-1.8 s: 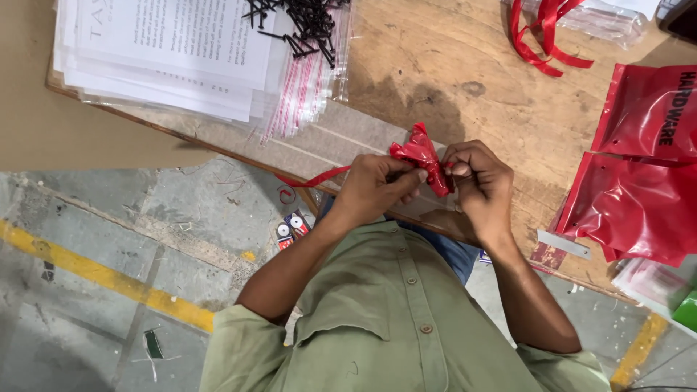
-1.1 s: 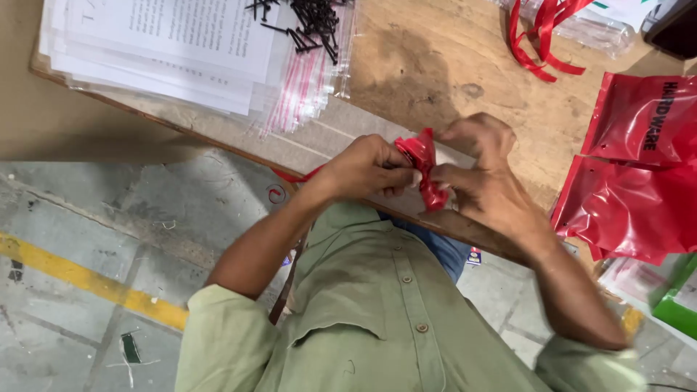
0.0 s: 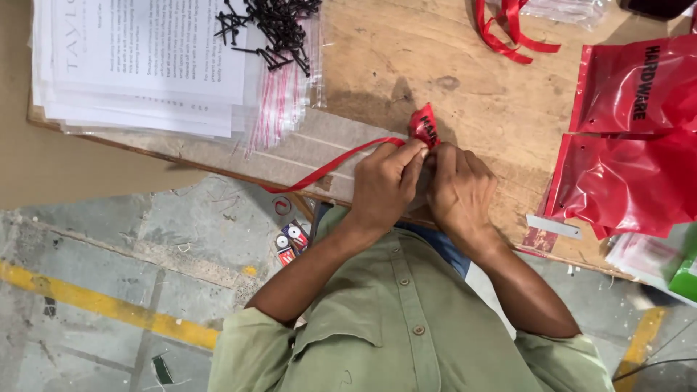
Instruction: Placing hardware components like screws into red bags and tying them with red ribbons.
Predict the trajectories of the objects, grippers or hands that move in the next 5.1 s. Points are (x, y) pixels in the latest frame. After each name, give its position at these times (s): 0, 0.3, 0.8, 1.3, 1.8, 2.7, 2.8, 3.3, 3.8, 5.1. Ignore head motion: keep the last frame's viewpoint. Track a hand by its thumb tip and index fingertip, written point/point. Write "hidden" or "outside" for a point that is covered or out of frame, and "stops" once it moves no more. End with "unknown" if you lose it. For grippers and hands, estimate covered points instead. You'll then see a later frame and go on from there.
small bundled red hardware bag: (426, 131) (426, 146) (421, 144) (418, 146) (429, 133) (442, 175) (441, 176) (434, 158) (422, 136) (419, 140)
long red ribbon: (340, 161) (332, 161) (328, 168) (318, 172) (330, 182) (355, 172) (354, 173) (356, 175) (343, 167) (336, 160)
left hand: (422, 153)/(423, 142) (420, 150)/(418, 143) (416, 149)/(413, 143) (413, 147)/(420, 153) (426, 142)/(429, 146) (436, 164)/(437, 149) (434, 168)/(437, 151) (433, 166)/(439, 150) (424, 156)/(428, 153) (425, 151)/(423, 141)
right hand: (434, 162)/(437, 153) (449, 149)/(442, 145) (444, 135)/(436, 145) (445, 155)/(436, 142) (448, 166)/(450, 143) (449, 154)/(440, 138) (450, 151)/(438, 135) (445, 166)/(448, 137) (441, 172)/(442, 152) (427, 159)/(436, 140)

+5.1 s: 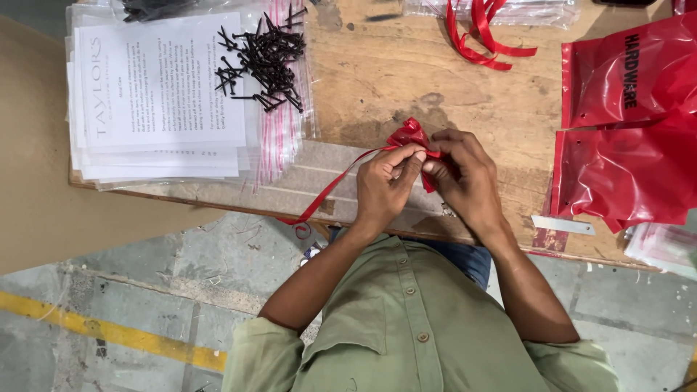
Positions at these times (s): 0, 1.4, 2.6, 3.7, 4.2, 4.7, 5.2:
small bundled red hardware bag: (416, 146) (429, 170) (430, 161) (431, 155) (449, 169) (450, 171) (431, 163)
long red ribbon: (340, 177) (337, 196) (342, 199) (330, 207) (342, 207) (343, 211) (324, 214)
left hand: (423, 156)/(420, 147) (419, 166)/(413, 165) (420, 178)/(409, 178) (410, 157)/(418, 142) (444, 173)/(438, 169) (440, 177)/(433, 177) (419, 155)/(424, 159)
right hand: (427, 163)/(433, 144) (447, 151)/(443, 156) (451, 134)/(446, 143) (460, 132)/(454, 144) (461, 145)/(460, 157) (472, 156)/(470, 159) (461, 149)/(451, 150)

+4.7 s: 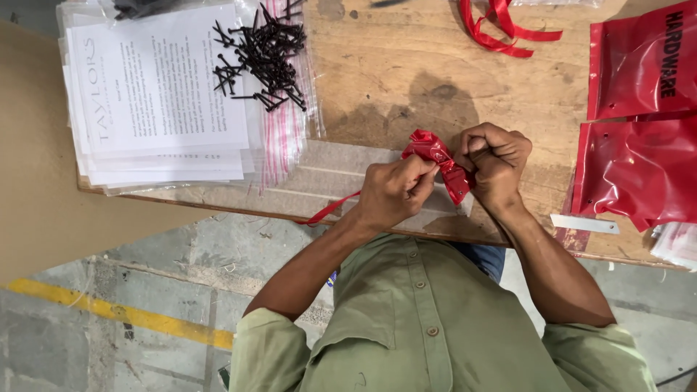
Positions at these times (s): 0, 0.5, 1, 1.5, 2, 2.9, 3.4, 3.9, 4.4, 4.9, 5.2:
small bundled red hardware bag: (443, 164) (423, 156) (437, 131) (417, 147) (425, 158) (422, 143) (425, 143) (423, 146) (423, 149) (412, 125) outside
long red ribbon: (333, 207) (315, 211) (312, 211) (327, 205) (333, 209) (325, 218) (325, 216) (330, 218) (334, 211) (409, 157) (380, 125)
left hand: (433, 171)/(425, 171) (411, 148)/(416, 151) (410, 150)/(423, 147) (427, 169)/(433, 157) (424, 170)/(427, 159) (423, 159)/(422, 149) (422, 159)/(425, 155) (428, 170)/(429, 163) (417, 167)/(412, 165) (409, 166)/(407, 161) (362, 211)/(357, 204)
right hand: (467, 147)/(464, 151) (454, 141)/(443, 142) (425, 156)/(419, 158) (442, 159)/(434, 142) (434, 145)/(431, 142) (439, 170)/(438, 152) (431, 179)/(436, 162) (431, 173)/(435, 159) (451, 163)/(446, 156) (429, 157)/(434, 131) (429, 16)/outside

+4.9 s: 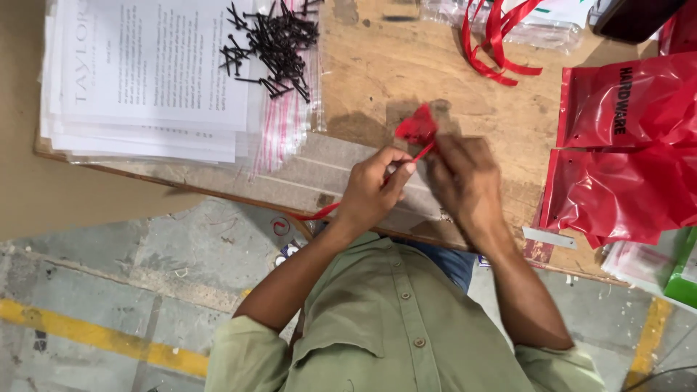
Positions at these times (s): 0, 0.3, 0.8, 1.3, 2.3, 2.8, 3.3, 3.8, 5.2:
small bundled red hardware bag: (420, 130) (418, 5) (409, 25) (409, 25) hidden hidden hidden hidden hidden
long red ribbon: (414, 159) (393, 124) (397, 122) (400, 127) (391, 170) (397, 179) (388, 152) (372, 174) (353, 161)
silver cutter blade: (549, 237) (549, 237) (549, 237) (539, 230) (366, 237) (371, 253) (380, 246) hidden (432, 234)
left hand: (413, 167)/(410, 163) (367, 204)/(363, 197) (386, 205)/(394, 199) (394, 231)/(396, 214) (366, 269)/(358, 260) (382, 272)/(380, 218) (380, 266)/(393, 231) (385, 244)/(391, 217) (362, 218)/(371, 212)
right hand: (432, 161)/(440, 137) (447, 33)/(441, 4) (553, 193)/(560, 173) (531, 261)/(554, 228) (384, 244)/(382, 259) (395, 261)/(383, 274) (409, 254)/(411, 270) (407, 251)/(406, 268) (436, 267)/(450, 270)

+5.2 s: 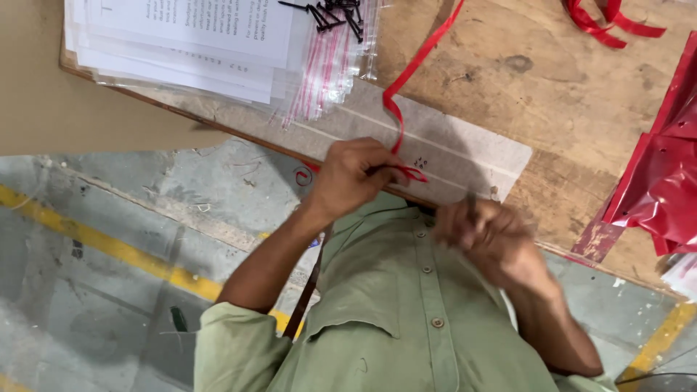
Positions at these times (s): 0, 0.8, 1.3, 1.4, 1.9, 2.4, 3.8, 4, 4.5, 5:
long red ribbon: (391, 102) (412, 104) (410, 104) (411, 105) (415, 104) (412, 102) (387, 115) (396, 110) (449, 110) (444, 115)
silver cutter blade: (470, 204) (442, 193) (435, 199) (432, 199) (432, 186) (434, 187) (466, 187) (469, 188) hidden hidden
left hand: (389, 171)/(401, 166) (405, 180)/(417, 178) (398, 182)/(417, 179) (403, 187)/(420, 177) (413, 191)/(423, 185) (415, 184)/(425, 176) (445, 209)/(446, 183) (440, 207)/(450, 149) (448, 200)/(489, 173) (445, 217)/(501, 193)
right hand: (469, 241)/(481, 245) (459, 197)/(456, 211) (458, 202)/(459, 222) (460, 201)/(462, 222) (451, 204)/(453, 217) (457, 210)/(457, 220) (477, 194)/(462, 200) (481, 202)/(462, 212) (484, 215)/(467, 218) (484, 225)/(491, 228)

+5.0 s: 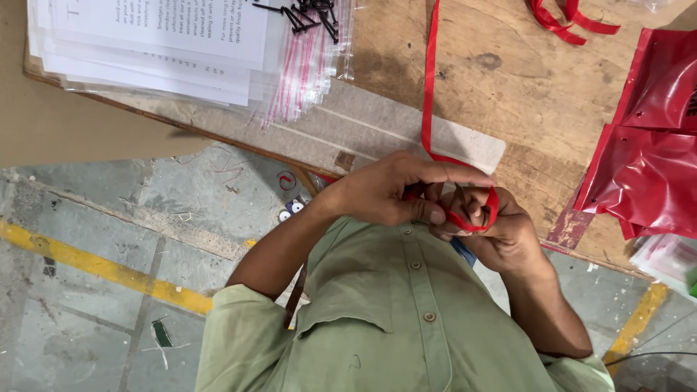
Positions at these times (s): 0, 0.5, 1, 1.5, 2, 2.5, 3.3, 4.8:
long red ribbon: (427, 109) (434, 116) (440, 119) (440, 108) (424, 94) (422, 65) (445, 33) outside
silver cutter blade: hidden hidden hidden hidden hidden (547, 135) (599, 160) (599, 160)
red ribbon supply strand: hidden hidden hidden hidden hidden (396, 128) (314, 125) (357, 134)
left hand: (434, 210)/(486, 182) (438, 216)/(485, 178) (419, 208)/(474, 205) (443, 180)/(433, 178) (430, 158)/(446, 154) (394, 136)/(400, 69) (315, 141)/(309, 114) (363, 157)/(366, 140)
right hand: (472, 217)/(478, 219) (472, 210)/(464, 227) (472, 221)/(455, 219) (480, 218)/(459, 233) (482, 209)/(471, 229) (546, 153)/(546, 151) outside outside

